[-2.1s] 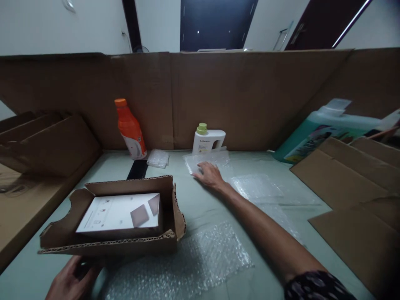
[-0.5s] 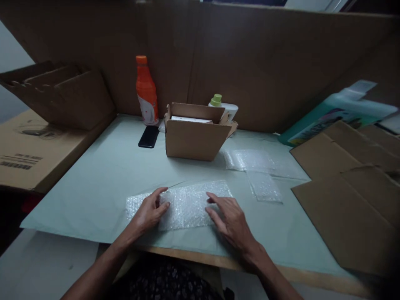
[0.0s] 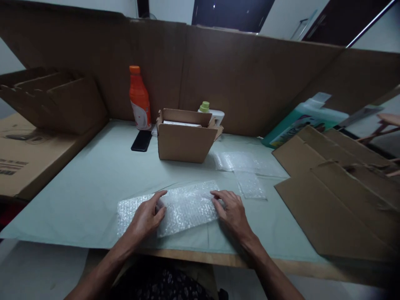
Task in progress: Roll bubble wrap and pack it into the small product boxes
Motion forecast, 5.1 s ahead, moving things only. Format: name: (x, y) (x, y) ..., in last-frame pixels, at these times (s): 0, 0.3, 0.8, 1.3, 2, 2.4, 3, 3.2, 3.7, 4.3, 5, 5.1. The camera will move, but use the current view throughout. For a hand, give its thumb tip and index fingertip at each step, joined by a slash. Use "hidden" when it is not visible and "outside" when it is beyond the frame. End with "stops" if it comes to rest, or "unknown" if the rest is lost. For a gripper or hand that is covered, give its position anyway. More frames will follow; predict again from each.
long bubble wrap strip: (170, 210) (172, 206) (164, 201) (171, 202) (164, 203) (168, 202) (152, 203) (149, 201) (146, 196) (142, 189) (141, 189) (140, 193)
short bubble wrap sheet: (188, 208) (193, 202) (183, 202) (184, 203) (178, 204) (179, 203) (156, 219) (152, 215) hidden hidden hidden hidden
left hand: (162, 206)/(166, 191) (167, 199)/(167, 182) (142, 195)/(146, 188) (167, 149)/(163, 135) (158, 211)/(166, 203) (138, 195)/(139, 182) (142, 163)/(151, 160) (135, 179)/(146, 166) (138, 234)/(149, 221) (137, 225)/(135, 204) (135, 214)/(135, 197) (134, 221)/(135, 203)
right hand: (215, 197)/(210, 192) (218, 190)/(217, 183) (208, 199)/(205, 189) (203, 149)/(204, 144) (195, 207)/(188, 203) (203, 199)/(202, 192) (171, 229)/(166, 201) (164, 226)/(157, 215) (168, 211)/(161, 216) (158, 218)/(146, 216) (153, 211)/(147, 206) (152, 212)/(146, 208)

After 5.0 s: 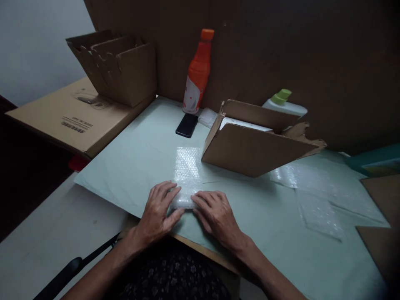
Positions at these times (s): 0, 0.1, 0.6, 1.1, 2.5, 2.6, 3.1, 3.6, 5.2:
small cardboard box with white product carton: (254, 140) (254, 140) (254, 140) (254, 140) (258, 145) (256, 146) (255, 146) (253, 145) (80, 107)
long bubble wrap strip: (186, 181) (186, 185) (186, 180) (182, 190) (294, 137) (282, 138) (287, 138) (292, 137) (75, 61)
left hand: (179, 205)/(183, 189) (178, 212)/(184, 196) (179, 184)/(180, 172) (171, 193)/(170, 178) (239, 140)/(244, 139) (240, 139)/(245, 139) (241, 139)/(246, 137) (215, 152)/(208, 127) (75, 129)/(42, 112)
right hand: (196, 208)/(190, 201) (196, 209)/(189, 202) (196, 200)/(191, 189) (192, 191)/(191, 176) (298, 131)/(292, 132) (288, 134)/(286, 135) (284, 137)/(280, 136) (292, 164)/(296, 152) (110, 104)/(109, 88)

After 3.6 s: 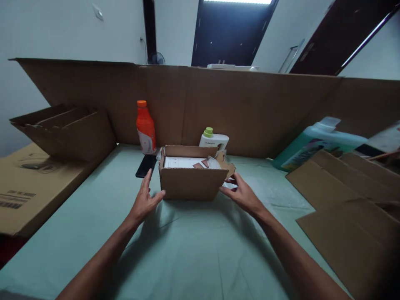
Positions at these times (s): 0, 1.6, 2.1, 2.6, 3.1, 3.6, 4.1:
small cardboard box with white product carton: (193, 174) outside outside outside (29, 164) stops
long bubble wrap strip: (213, 163) (6, 142) (6, 131) hidden hidden hidden hidden
small cardboard box with white and purple packs: (353, 250) (353, 250) (353, 250) (353, 250) (353, 250) outside hidden
left hand: (163, 189)/(154, 168) outside (8, 185)/outside (4, 195)/outside (144, 241)/(148, 228) (152, 247)/(156, 233) (175, 280)/(170, 234)
right hand: (219, 185)/(221, 173) (52, 168)/(53, 152) (49, 162)/(57, 146) (78, 199)/(69, 194) (172, 243)/(166, 234) outside unknown

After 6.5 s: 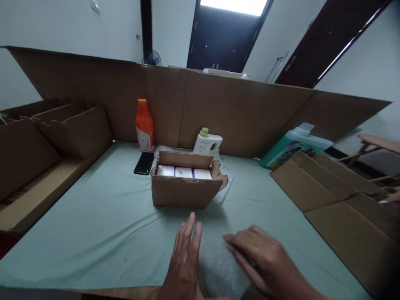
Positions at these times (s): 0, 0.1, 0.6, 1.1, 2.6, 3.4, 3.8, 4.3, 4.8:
wide bubble wrap strip: (220, 267) (214, 273) (196, 234) (189, 242) (160, 240) (151, 238) (165, 240) (162, 241) (174, 246)
left hand: (221, 284)/(197, 225) (206, 263)/(200, 225) (144, 236)/(161, 225) (151, 260)/(162, 239) (155, 242)/(149, 218) (131, 232)/(127, 212) (138, 239)/(137, 215) (139, 245)/(137, 229) (147, 252)/(146, 251)
right hand: (236, 245)/(225, 244) (215, 250)/(207, 254) (252, 249)/(232, 239) (229, 253)/(220, 238) (171, 254)/(170, 222) (175, 235)/(176, 227) (187, 232)/(188, 221) (195, 234)/(195, 227) (193, 242)/(196, 226)

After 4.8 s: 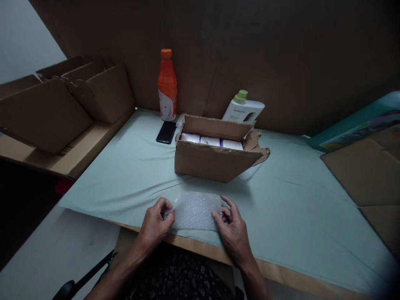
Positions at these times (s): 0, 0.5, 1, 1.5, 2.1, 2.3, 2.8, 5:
small cardboard box with white and purple packs: (216, 150) (216, 150) (216, 150) (216, 150) (216, 150) (218, 150) (167, 159) (101, 123)
wide bubble wrap strip: (196, 211) (232, 128) (222, 138) (217, 144) (223, 137) (215, 143) (166, 153) hidden
left hand: (171, 211)/(170, 209) (187, 134)/(195, 137) (192, 130)/(197, 137) (192, 143)/(196, 142) (190, 132)/(192, 120) (187, 160)/(179, 141) (148, 184)/(137, 171) (169, 190)/(168, 181)
right hand: (215, 211)/(219, 198) (267, 136)/(267, 116) (242, 133)/(231, 132) (241, 145)/(235, 144) (286, 141)/(276, 144) (240, 171)/(243, 165) (197, 172)/(199, 168) unknown

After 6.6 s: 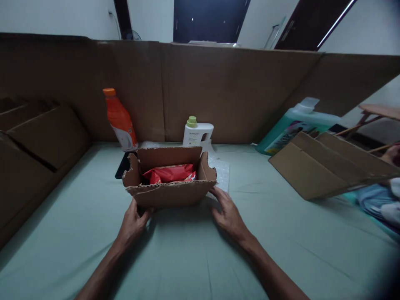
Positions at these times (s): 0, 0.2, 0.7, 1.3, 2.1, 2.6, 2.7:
small cardboard box with red snack packet: (170, 178) (167, 177) (170, 176) (170, 176) (184, 193) (180, 173) (180, 173)
small bubble wrap piece: (221, 176) (218, 176) (190, 243) (186, 251) (180, 246) (176, 240) (177, 241)
left hand: (151, 205)/(146, 196) (149, 205)/(145, 197) (136, 222)/(124, 203) (157, 243)/(158, 241) (146, 216)/(147, 216) (152, 253)/(163, 243) (156, 253)/(165, 245)
right hand: (210, 203)/(205, 186) (220, 197)/(217, 192) (177, 299)/(170, 277) (207, 243)/(211, 242) (204, 214)/(201, 208) (182, 249)/(170, 240) (181, 256)/(172, 245)

